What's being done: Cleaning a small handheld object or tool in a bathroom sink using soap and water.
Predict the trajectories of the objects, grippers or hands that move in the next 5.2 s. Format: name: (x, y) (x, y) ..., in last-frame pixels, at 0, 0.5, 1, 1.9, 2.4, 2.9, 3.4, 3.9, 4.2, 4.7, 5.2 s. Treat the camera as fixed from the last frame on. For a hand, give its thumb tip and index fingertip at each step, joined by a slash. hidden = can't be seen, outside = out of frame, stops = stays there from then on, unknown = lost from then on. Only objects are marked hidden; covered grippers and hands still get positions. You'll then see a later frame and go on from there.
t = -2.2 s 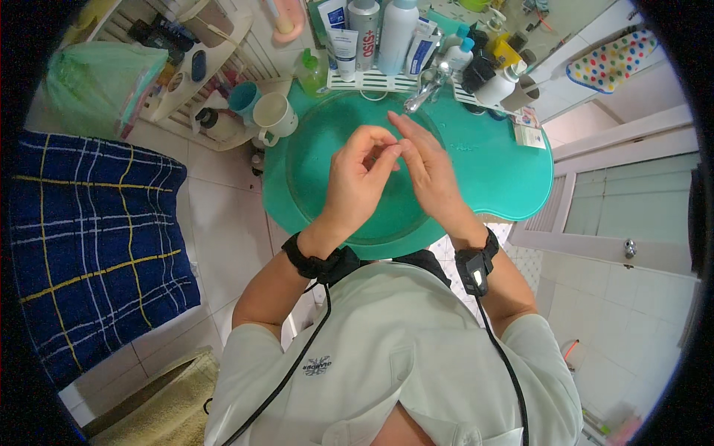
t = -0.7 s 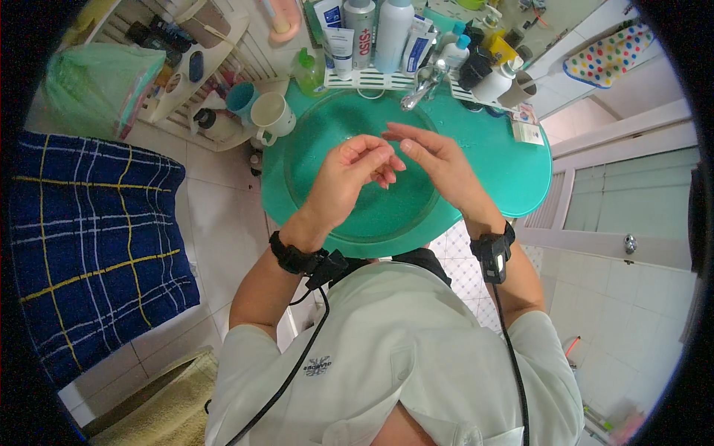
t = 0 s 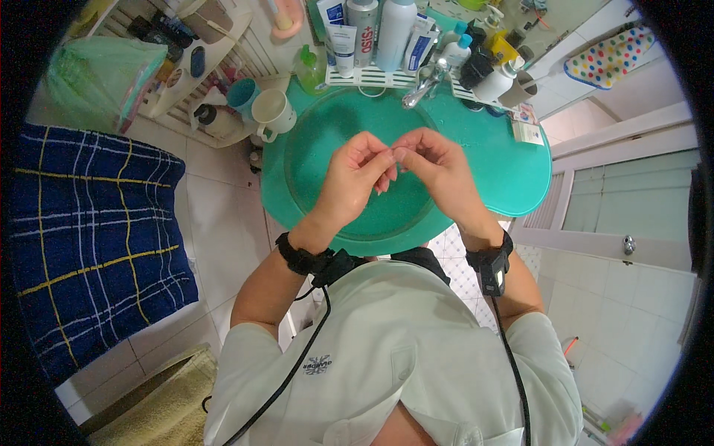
left hand: (392, 153)/(390, 159) (387, 152)/(387, 156) (392, 168)/(391, 160) (396, 148)/(408, 128) (397, 158)/(398, 125) (379, 136)/(379, 108) (404, 165)/(416, 125) (399, 168)/(407, 117) (399, 169)/(412, 143) (387, 147)/(399, 138) (394, 147)/(398, 124)
right hand: (398, 153)/(395, 151) (397, 159)/(398, 151) (396, 166)/(398, 166) (414, 146)/(402, 153) (402, 134)/(404, 99) (369, 131)/(372, 99) (412, 95)/(380, 120) (398, 125)/(374, 126) (367, 167)/(363, 179) (387, 137)/(371, 157) (393, 128)/(380, 153)

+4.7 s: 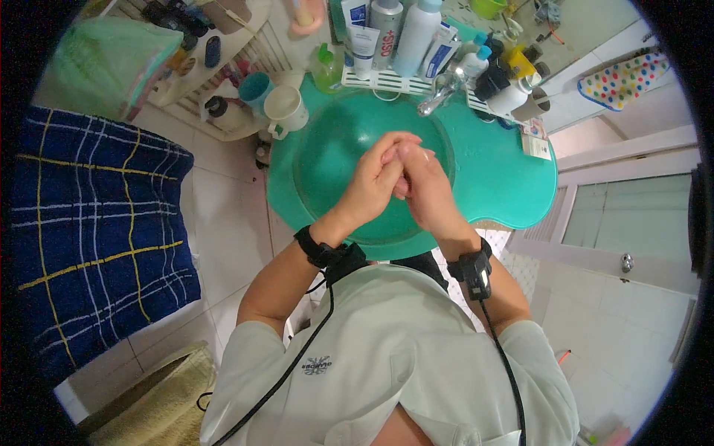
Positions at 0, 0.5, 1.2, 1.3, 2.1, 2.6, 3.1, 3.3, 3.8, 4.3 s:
left hand: (403, 154)/(415, 145) (411, 155)/(416, 132) (409, 144)/(433, 141) (404, 142)/(430, 143) (402, 146)/(428, 146) (404, 151)/(430, 150) (406, 153)/(435, 152) (406, 153)/(437, 153) (408, 153)/(440, 151) (376, 138)/(407, 120)
right hand: (404, 144)/(387, 163) (410, 135)/(395, 159) (406, 141)/(402, 164) (404, 141)/(398, 163) (405, 144)/(394, 172) (404, 150)/(392, 173) (409, 153)/(405, 182) (411, 153)/(407, 184) (415, 152)/(412, 184) (451, 131)/(389, 129)

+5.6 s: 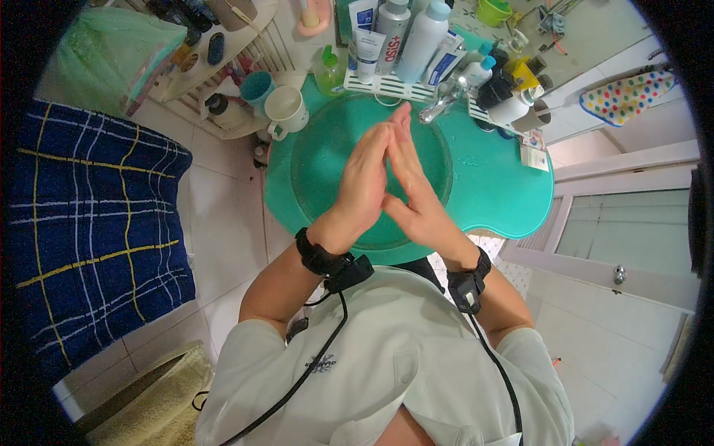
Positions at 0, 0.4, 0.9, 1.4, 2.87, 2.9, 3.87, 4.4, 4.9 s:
left hand: (382, 130)/(405, 115) (399, 155)/(418, 121) (406, 182)/(415, 133) (403, 161)/(411, 119) (404, 163)/(420, 140) (404, 164)/(420, 140) (404, 167)/(421, 149) (404, 178)/(425, 146) (401, 170)/(422, 162)
right hand: (387, 196)/(389, 133) (428, 127)/(409, 109) (416, 134)/(398, 124) (401, 167)/(387, 172) (410, 164)/(400, 181) (410, 165)/(399, 182) (409, 171)/(396, 190) (411, 174)/(397, 188) (406, 175)/(392, 192)

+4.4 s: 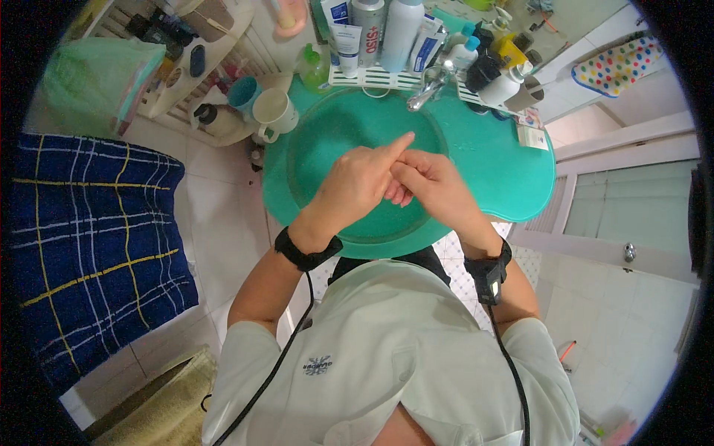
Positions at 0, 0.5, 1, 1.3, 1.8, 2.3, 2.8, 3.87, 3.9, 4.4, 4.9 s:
left hand: (392, 167)/(411, 133) (388, 160)/(410, 149) (371, 142)/(384, 126) (375, 146)/(386, 136) (375, 144)/(389, 130) (325, 124)/(390, 112) (376, 150)/(389, 141) (390, 165)/(400, 154) (390, 165)/(400, 153) (396, 148)/(403, 140) (401, 133)/(406, 130)
right hand: (398, 162)/(387, 178) (393, 164)/(381, 182) (388, 172)/(383, 137) (388, 180)/(373, 142) (382, 183)/(371, 140) (394, 134)/(379, 121) (412, 142)/(410, 152) (451, 75)/(451, 70) (451, 75)/(450, 70) (454, 75)/(445, 66) (455, 80)/(454, 72)

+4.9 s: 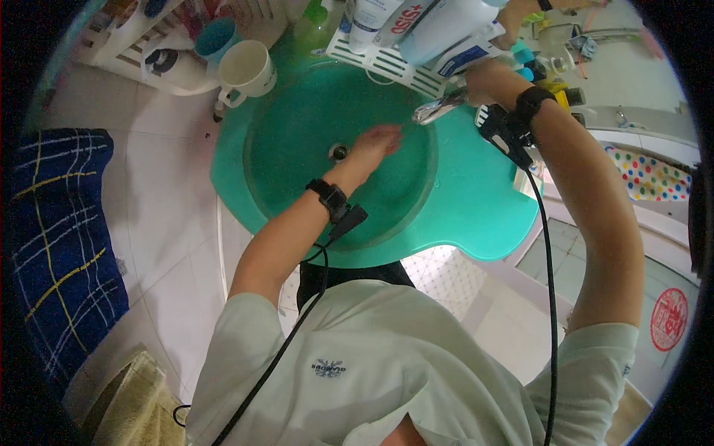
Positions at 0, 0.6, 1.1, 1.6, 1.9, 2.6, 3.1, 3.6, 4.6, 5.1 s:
left hand: (392, 132)/(399, 129) (395, 123)/(403, 121) (388, 115)/(398, 116) (361, 98)/(379, 99) (376, 108)/(384, 115) (393, 137)/(393, 137) (395, 141)/(397, 133) (389, 161)/(391, 159) (406, 137)/(404, 137) (381, 120)/(393, 127)
right hand: (478, 98)/(480, 88) (484, 97)/(483, 87) (416, 176)/(417, 176) (369, 130)/(369, 120) (377, 132)/(373, 117) (391, 133)/(377, 130) (373, 148)/(379, 129) (360, 137)/(359, 137) (375, 122)/(372, 118) (367, 113)/(365, 117)

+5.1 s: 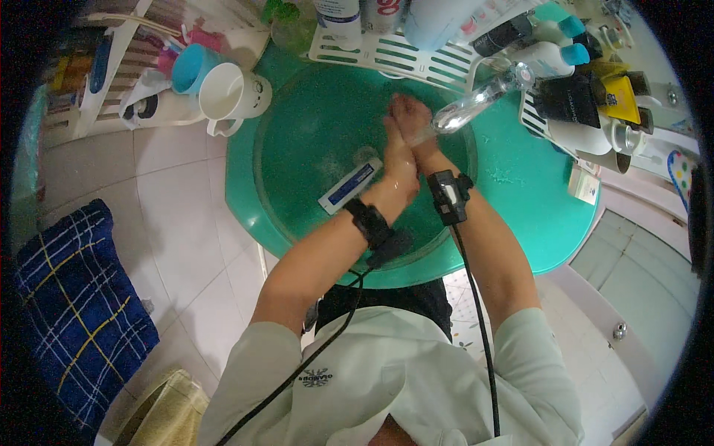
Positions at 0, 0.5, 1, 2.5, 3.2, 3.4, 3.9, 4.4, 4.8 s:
left hand: (406, 117)/(423, 122) (402, 109)/(411, 113) (418, 145)/(417, 149) (417, 125)/(426, 127) (394, 114)/(417, 112) (404, 105)/(426, 108) (409, 102)/(413, 104) (399, 121)/(384, 99) (413, 154)/(419, 128)
right hand: (393, 108)/(392, 112) (387, 126)/(392, 121) (375, 169)/(374, 163) (448, 140)/(418, 124) (408, 143)/(406, 117) (421, 129)/(412, 116) (406, 140)/(406, 115) (390, 127)/(382, 116) (389, 140)/(398, 112)

